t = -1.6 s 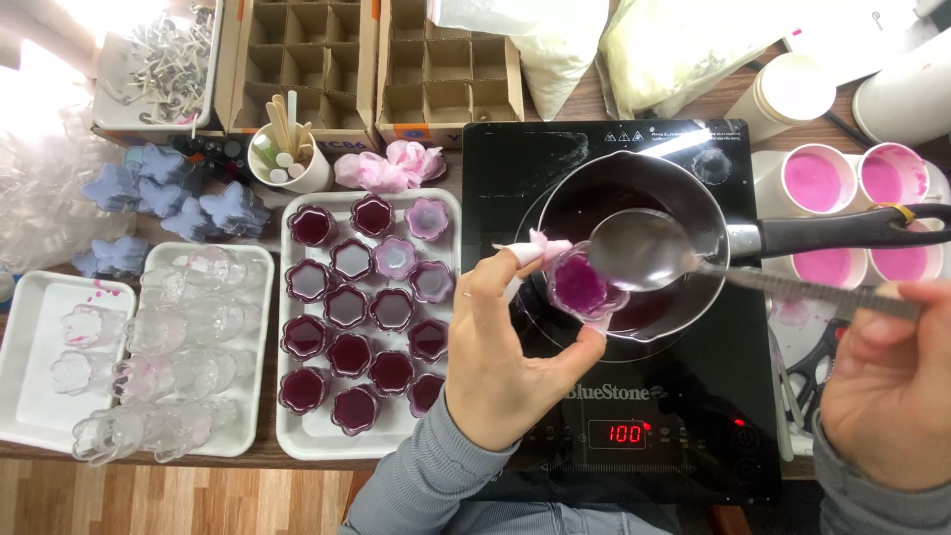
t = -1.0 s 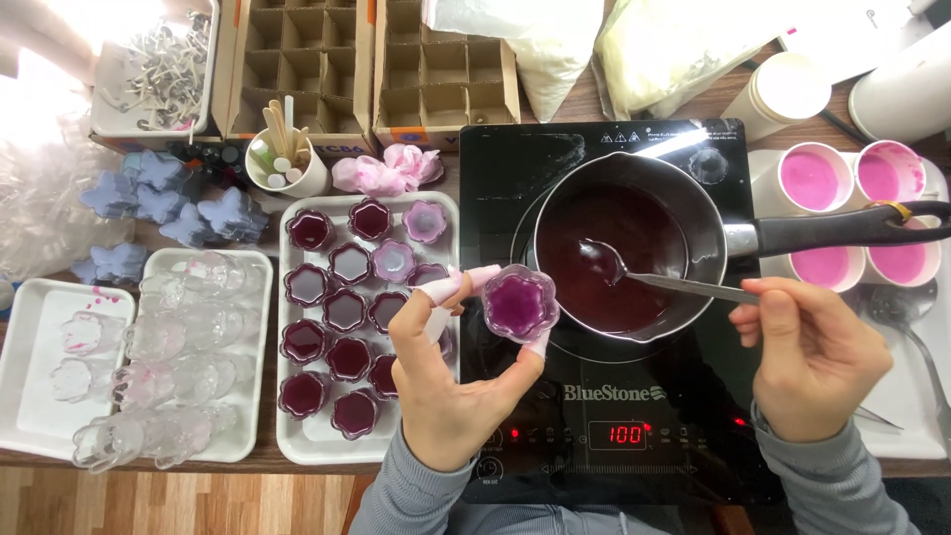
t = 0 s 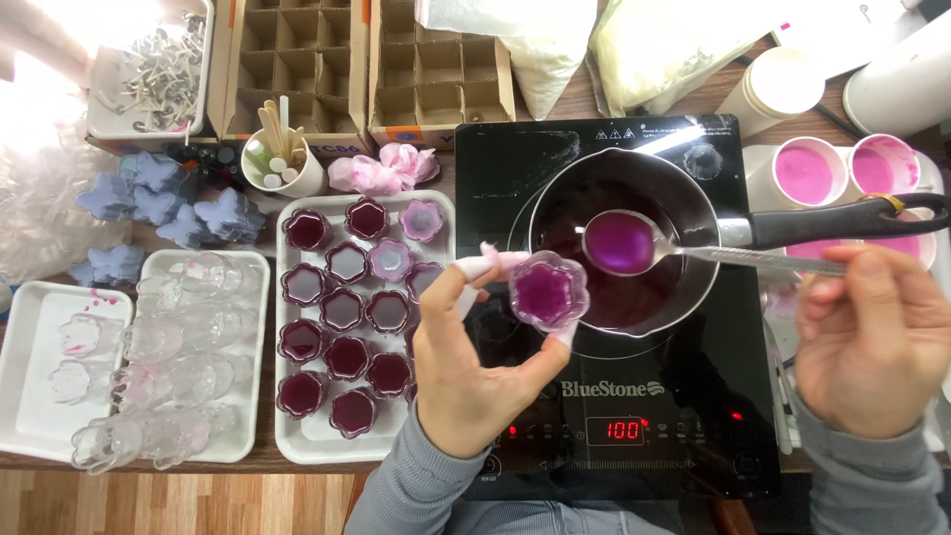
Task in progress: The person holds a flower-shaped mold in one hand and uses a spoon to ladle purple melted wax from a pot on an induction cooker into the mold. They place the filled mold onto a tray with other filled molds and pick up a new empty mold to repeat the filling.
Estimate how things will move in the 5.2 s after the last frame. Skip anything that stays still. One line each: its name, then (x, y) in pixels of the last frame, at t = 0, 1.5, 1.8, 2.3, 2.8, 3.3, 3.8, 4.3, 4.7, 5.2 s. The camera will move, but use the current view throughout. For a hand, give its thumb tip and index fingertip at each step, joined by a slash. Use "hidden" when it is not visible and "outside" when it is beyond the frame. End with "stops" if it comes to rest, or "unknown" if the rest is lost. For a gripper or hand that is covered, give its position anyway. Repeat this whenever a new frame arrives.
metal spoon: (721, 256) (751, 270) (731, 256) (673, 280) (673, 272) (743, 231) (732, 248) (731, 318) (766, 242) (680, 262)
clear flower-shaped mold: (548, 291) (589, 278) (551, 291) (524, 311) (521, 304) (567, 286) (593, 272) (590, 272) (579, 274) (541, 283)
left hand: (569, 322)/(484, 257) (601, 310)/(524, 232) (573, 324)/(476, 260) (546, 340)/(454, 287) (543, 332)/(449, 282) (581, 317)/(502, 247) (603, 300)/(532, 224) (598, 304)/(521, 227) (591, 310)/(509, 235) (562, 314)/(468, 252)
right hand: (871, 262)/(845, 272) (938, 344)/(906, 332) (888, 283)/(856, 288) (758, 273)/(740, 276) (785, 266)/(762, 270) (917, 238)/(885, 255) (923, 249)/(884, 266) (906, 385)/(901, 365) (936, 303)/(902, 295) (781, 259)/(764, 261)

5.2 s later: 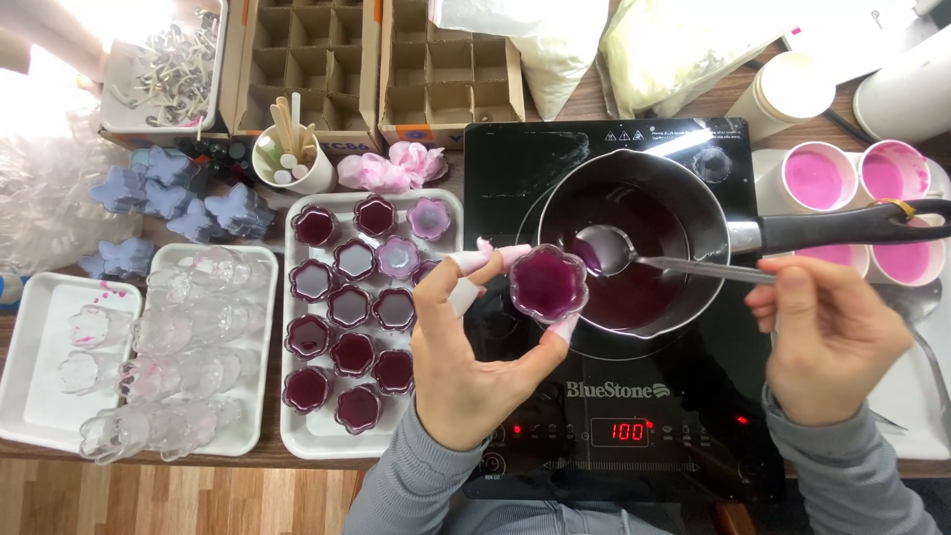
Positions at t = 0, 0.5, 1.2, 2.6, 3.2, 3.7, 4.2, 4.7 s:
metal spoon: (687, 266) (670, 280) (768, 228) (755, 321) (798, 225) (693, 273) (715, 253) (791, 223)
clear flower-shaped mold: (548, 284) (526, 284) (580, 282) (614, 268) (608, 274) (599, 270) stops
left hand: (569, 316)/(476, 251) (548, 315)/(457, 264) (598, 316)/(525, 261) (619, 299)/(559, 231) (616, 311)/(551, 246) (606, 308)/(542, 245) (605, 305)/(539, 242) (607, 305)/(549, 245)
right hand: (790, 265)/(771, 266) (774, 268)/(753, 271) (939, 250)/(908, 259) outside/(918, 402) outside/(933, 277) (793, 268)/(776, 270) (836, 249)/(813, 258) outside/(930, 251)

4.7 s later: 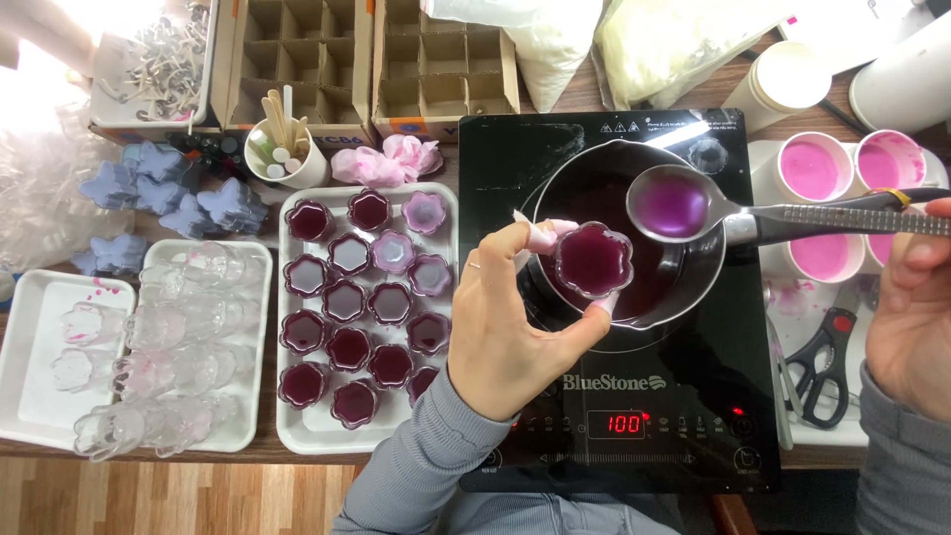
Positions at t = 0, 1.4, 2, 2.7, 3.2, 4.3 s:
metal spoon: (788, 215) (799, 222) (709, 237) (690, 226) (668, 229) (551, 302)
clear flower-shaped mold: (593, 260) (599, 266) (593, 270) (570, 285) (541, 312) (399, 403)
left hand: (602, 299)/(543, 238) (602, 309)/(545, 243) (595, 315)/(538, 248) (574, 325)/(509, 262) (551, 351)/(477, 290) (423, 428)/(332, 401)
right hand: outside/(925, 243) outside/(935, 310) (818, 219)/(800, 216) (760, 222)/(762, 212) (761, 234)/(776, 215) (440, 449)/(396, 378)

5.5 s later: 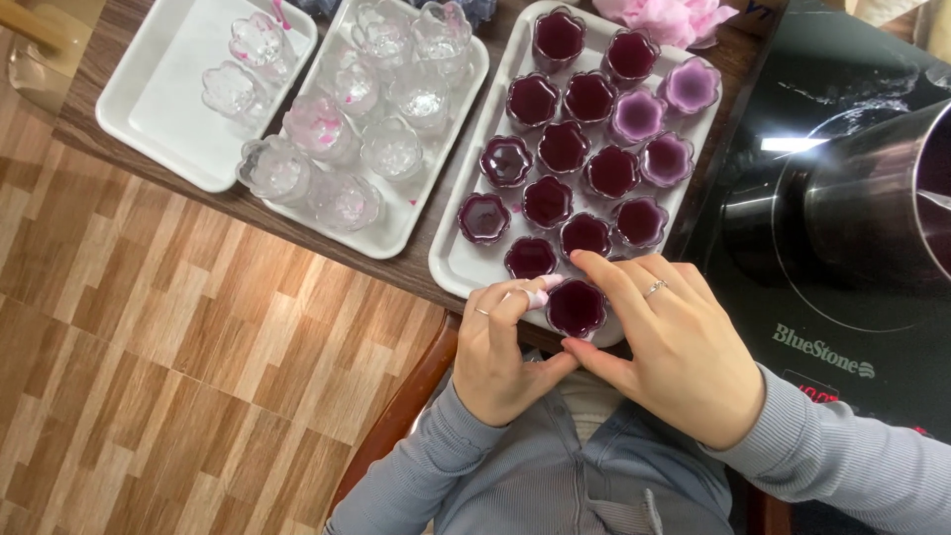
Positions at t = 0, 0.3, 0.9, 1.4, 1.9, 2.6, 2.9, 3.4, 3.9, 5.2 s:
clear flower-shaped mold: (575, 308) (567, 302) (562, 297) (559, 295) (560, 294) (567, 301) stops
clear flower-shaped mold: (391, 149) (391, 149) (391, 149) (391, 149) (391, 149) (391, 149) (391, 149) (391, 149) (391, 149) (410, 178)
left hand: (575, 337)/(534, 293) (571, 330)/(530, 293) (565, 325)/(531, 291) (563, 318)/(532, 283) (557, 315)/(533, 280) (575, 327)/(533, 275) (560, 308)/(526, 279) (479, 253)/(452, 210) (477, 249)/(446, 207) (405, 217)/(329, 146)
right hand: (573, 345)/(577, 250) (558, 335)/(564, 240) (552, 325)/(561, 234) (551, 324)/(556, 230) (551, 319)/(559, 231) (576, 313)/(585, 258) (593, 292)/(592, 261) (564, 283)/(561, 238) (560, 276)/(564, 233) (422, 203)/(372, 136)

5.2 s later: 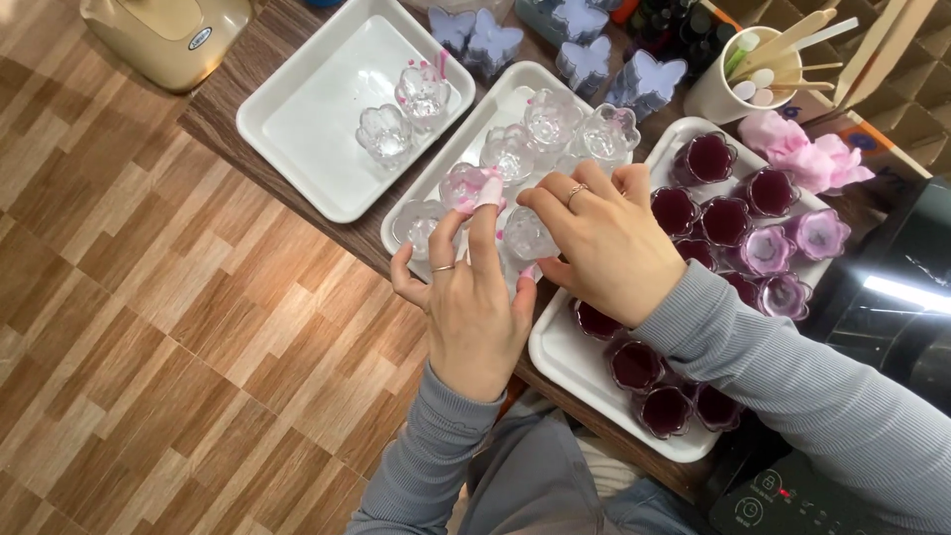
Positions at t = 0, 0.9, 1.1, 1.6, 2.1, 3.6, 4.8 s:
clear flower-shaped mold: (529, 233) (867, 405) outside outside outside outside outside
left hand: (528, 276)/(489, 200) (835, 442)/(795, 303) (943, 489)/outside outside outside outside outside
right hand: (548, 265)/(524, 195) (800, 458)/(869, 345) (931, 514)/outside outside outside outside outside

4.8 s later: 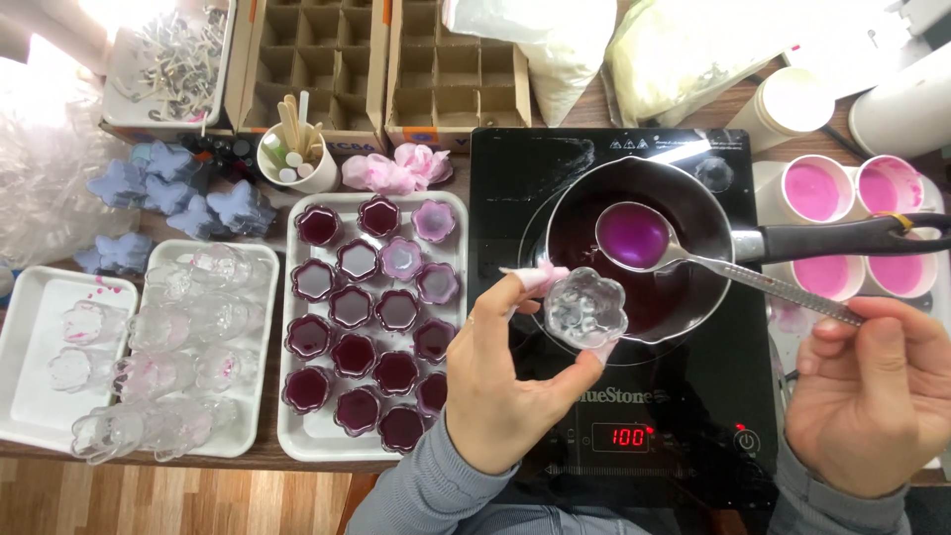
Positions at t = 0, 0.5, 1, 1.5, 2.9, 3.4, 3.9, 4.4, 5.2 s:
metal spoon: (731, 272) (756, 278) (735, 319) (766, 273) (666, 296) (735, 267) (722, 292) (725, 306) (675, 291)
clear flower-shaped mold: (585, 308) (610, 276) (617, 273) (590, 288) (546, 300) (578, 279) (595, 273) (590, 275) (535, 286)
left hand: (599, 344)/(537, 269) (624, 305)/(560, 225) (636, 298)/(558, 223) (600, 319)/(531, 251) (565, 332)/(498, 277) (587, 310)/(533, 245) (604, 303)/(550, 232) (599, 307)/(543, 240) (557, 315)/(476, 260)
right hand: (881, 328)/(859, 330) (936, 359)/(902, 345) (921, 449)/(899, 421) (927, 370)/(895, 358) (774, 316)/(762, 310) (896, 312)/(876, 317) (896, 354)/(870, 347) (900, 396)/(886, 384) (758, 301)/(748, 302)

